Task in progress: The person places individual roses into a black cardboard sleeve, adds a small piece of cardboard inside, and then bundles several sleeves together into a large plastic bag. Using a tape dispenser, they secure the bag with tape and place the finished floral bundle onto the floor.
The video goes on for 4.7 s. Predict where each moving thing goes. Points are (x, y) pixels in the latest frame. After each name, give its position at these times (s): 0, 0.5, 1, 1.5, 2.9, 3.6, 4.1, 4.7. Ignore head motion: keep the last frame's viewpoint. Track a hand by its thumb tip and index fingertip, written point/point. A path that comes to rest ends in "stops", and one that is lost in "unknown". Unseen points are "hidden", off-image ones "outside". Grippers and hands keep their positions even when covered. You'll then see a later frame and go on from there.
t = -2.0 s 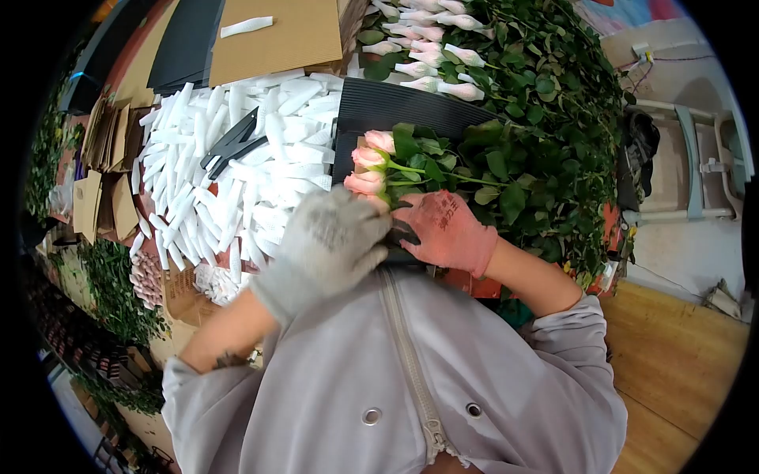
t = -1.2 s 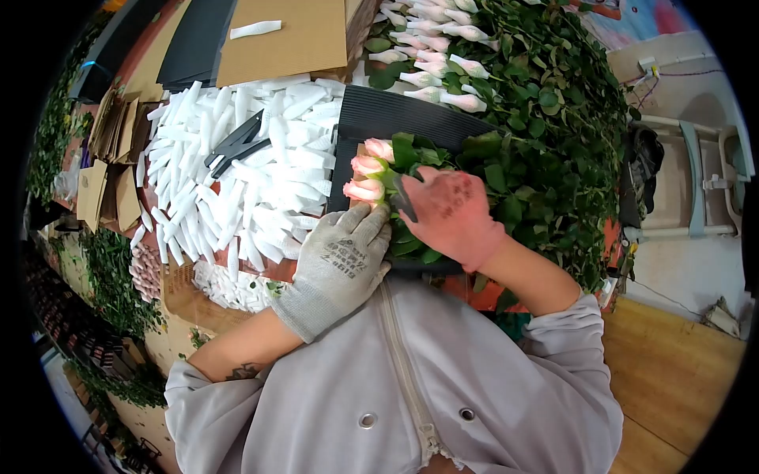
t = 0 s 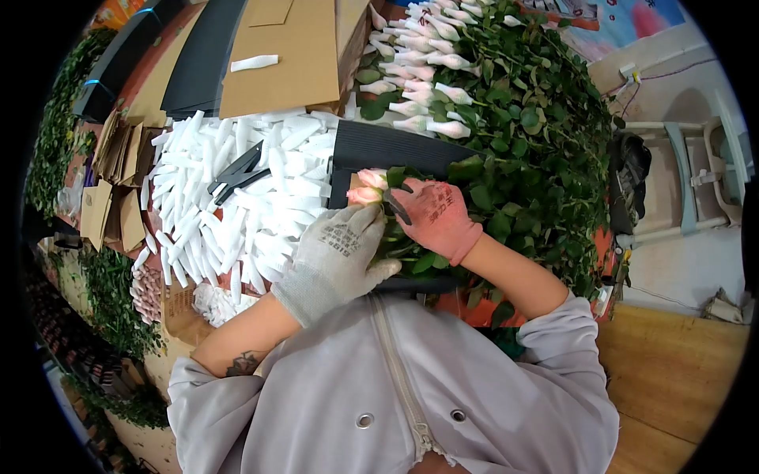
rose bundle in black cardboard sleeve: (409, 190) (409, 190) (409, 190) (409, 190) (409, 190) (409, 190) (409, 190) (403, 246)
small brown cardboard piece: hidden hidden hidden (126, 209) (139, 263) (441, 237) (387, 222) (395, 254)
small brown cardboard piece: hidden hidden hidden hidden (191, 166) (212, 141) stops
left hand: (387, 268)/(376, 214) (395, 258)/(380, 199) (391, 255)/(378, 202) (142, 219)/(114, 217) (115, 229)/(126, 211) (155, 172)/(129, 143) (376, 260)/(391, 221) (387, 253)/(394, 212)
right hand: (404, 217)/(403, 200) (410, 193)/(412, 183) (390, 210)/(380, 191) (443, 259)/(445, 221) (355, 304)/(329, 223) (462, 219)/(459, 201) (407, 213)/(423, 204) (422, 245)/(424, 215)

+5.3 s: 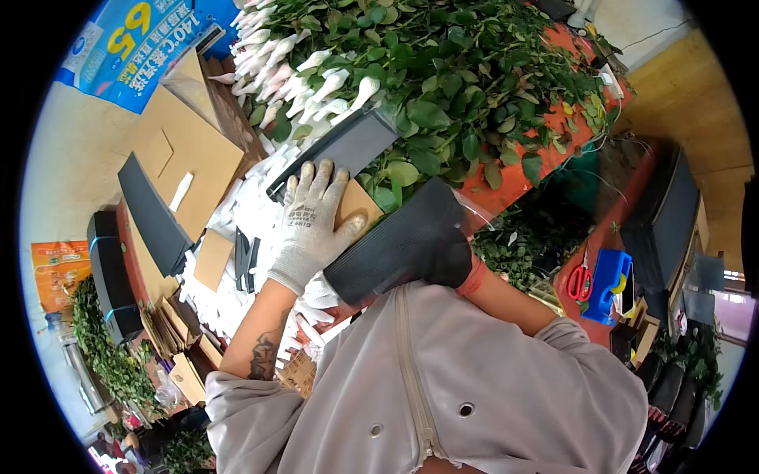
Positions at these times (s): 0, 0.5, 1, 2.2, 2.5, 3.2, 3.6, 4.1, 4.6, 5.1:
rose bundle in black cardboard sleeve: (382, 207) (359, 186) (352, 190) (335, 195) (338, 189) (340, 187) (337, 187) (337, 186) (353, 135) (361, 167)
black stapler: (245, 261) (245, 261) (245, 261) (248, 243) (221, 258) (226, 266) (290, 242) (295, 234) (273, 203) (432, 113)
left hand: (355, 217)/(339, 172) (322, 195)/(316, 179) (316, 198)/(302, 199) (248, 251)/(230, 235) (257, 263)/(259, 243) (237, 285)/(225, 275) (297, 274)/(287, 252) (296, 265)/(289, 251) (285, 189)/(282, 161) (343, 170)/(323, 155)
right hand: (440, 215)/(417, 219) (468, 143)/(444, 129) (353, 156)/(340, 138) (326, 198)/(322, 180) (323, 196)/(318, 175) (321, 197)/(319, 176) (323, 196)/(316, 174) (319, 196)/(320, 176) (344, 257)/(320, 157) (476, 113)/(445, 101)

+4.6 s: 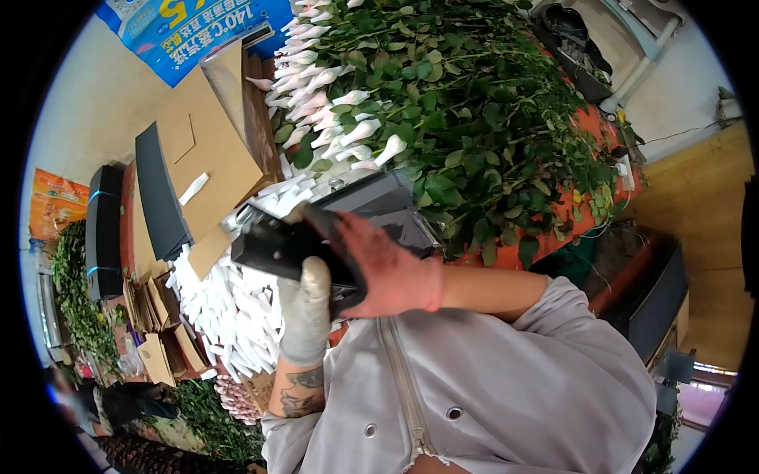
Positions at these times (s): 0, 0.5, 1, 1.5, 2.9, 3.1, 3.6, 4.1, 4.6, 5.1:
rose bundle in black cardboard sleeve: (374, 219) (371, 231) (365, 233) (364, 233) (347, 239) (351, 241) (360, 233) (345, 244) (358, 238) (358, 238)
black stapler: (285, 249) (445, 190) (414, 192) (431, 193) (225, 252) (215, 259) (229, 337) (233, 322) hidden hidden
left hand: (305, 263)/(302, 218) (354, 228)/(339, 209) (353, 225)/(337, 217) (353, 224)/(336, 219) (261, 239)/(240, 220) (248, 247)/(221, 226) (260, 338)/(246, 304) (261, 318)/(242, 297) (287, 321)/(291, 299) (364, 357)/(369, 333)
right hand: (339, 316)/(337, 220) (488, 207)/(463, 183) (465, 198)/(439, 187) (475, 199)/(471, 180) (352, 245)/(325, 223) (353, 245)/(336, 216) (359, 238)/(341, 210) (340, 244)/(328, 217) (438, 339)/(439, 316) (574, 385)/(571, 381)

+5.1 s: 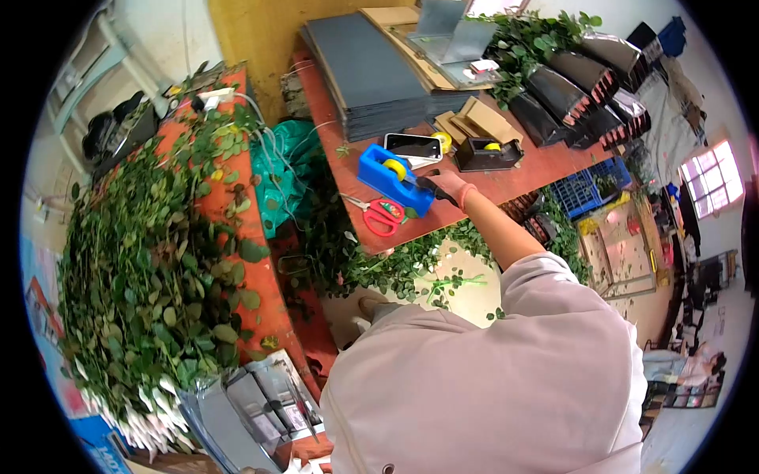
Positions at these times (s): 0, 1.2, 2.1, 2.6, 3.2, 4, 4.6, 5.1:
rose bundle in black cardboard sleeve: (225, 427) (228, 438) (220, 435) (220, 435) (220, 435) (226, 430) (254, 418) (247, 425)
strip of clear tape: hidden hidden hidden hidden (483, 219) (210, 391) (213, 387) (206, 387)
left hand: outside/(261, 468) (266, 452)/(245, 455) (246, 423)/(233, 409) (439, 238)/(438, 232) (440, 192)/(446, 201) (159, 401)/(167, 393) (181, 384)/(194, 381) (262, 464)/(253, 467)
right hand: (420, 177)/(419, 177) (218, 441)/(208, 437) (420, 172)/(427, 158) (423, 183)/(420, 177) (529, 246)/(524, 242) (280, 377)/(256, 361) (232, 391)/(224, 382) (235, 380)/(230, 374)

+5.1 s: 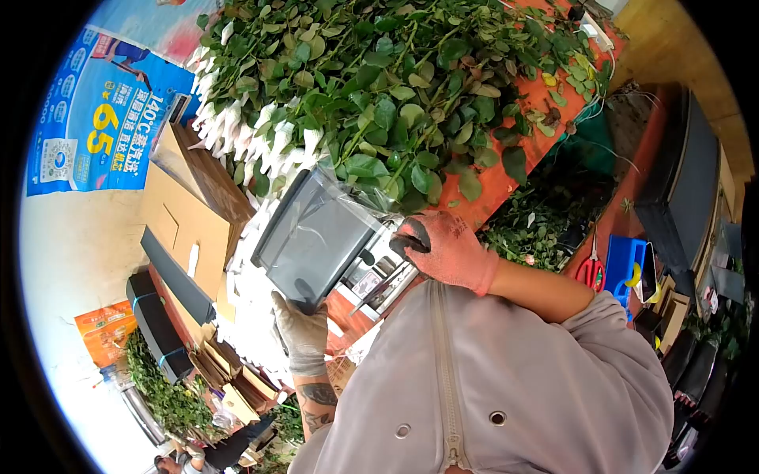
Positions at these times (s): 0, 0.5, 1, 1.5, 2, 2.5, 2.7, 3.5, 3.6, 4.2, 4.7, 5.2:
rose bundle in black cardboard sleeve: (318, 237) (325, 218) (315, 229) (315, 229) (315, 229) (342, 247) (333, 257) (312, 199) (316, 187) hidden hidden outside
strip of clear tape: (365, 211) (374, 201) (410, 233) (392, 215) hidden hidden hidden hidden hidden hidden hidden hidden
left hand: (300, 293)/(283, 278) (346, 268)/(324, 249) (382, 216)/(373, 215) (377, 213)/(371, 212) (359, 252)/(338, 231) (344, 353)/(333, 333) (325, 334)/(326, 319) (235, 285)/(282, 247) (216, 314)/(269, 262) unknown
right hand: (405, 247)/(404, 233) (411, 232)/(413, 220) (440, 259)/(441, 244) (407, 220)/(409, 217) (426, 245)/(427, 230) (276, 298)/(274, 291) (277, 294)/(273, 286) (334, 252)/(330, 204) (392, 228)/(386, 131) unknown

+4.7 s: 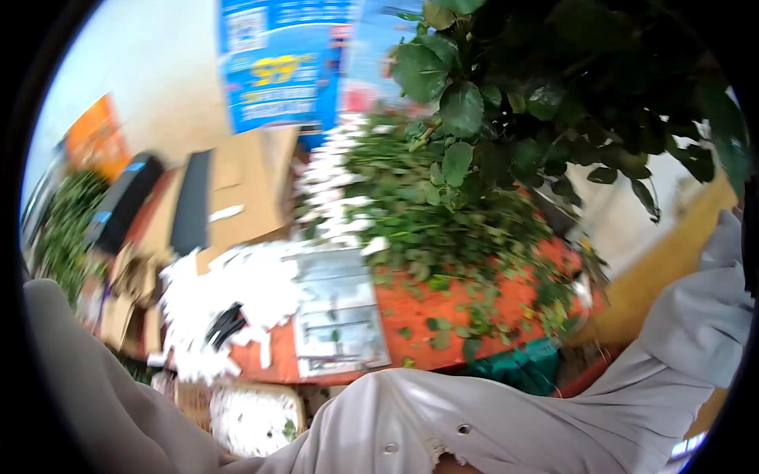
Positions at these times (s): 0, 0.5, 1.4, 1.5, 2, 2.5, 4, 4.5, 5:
rose bundle in black cardboard sleeve: (569, 83) (61, 350) hidden outside outside outside outside (204, 461) (204, 457)

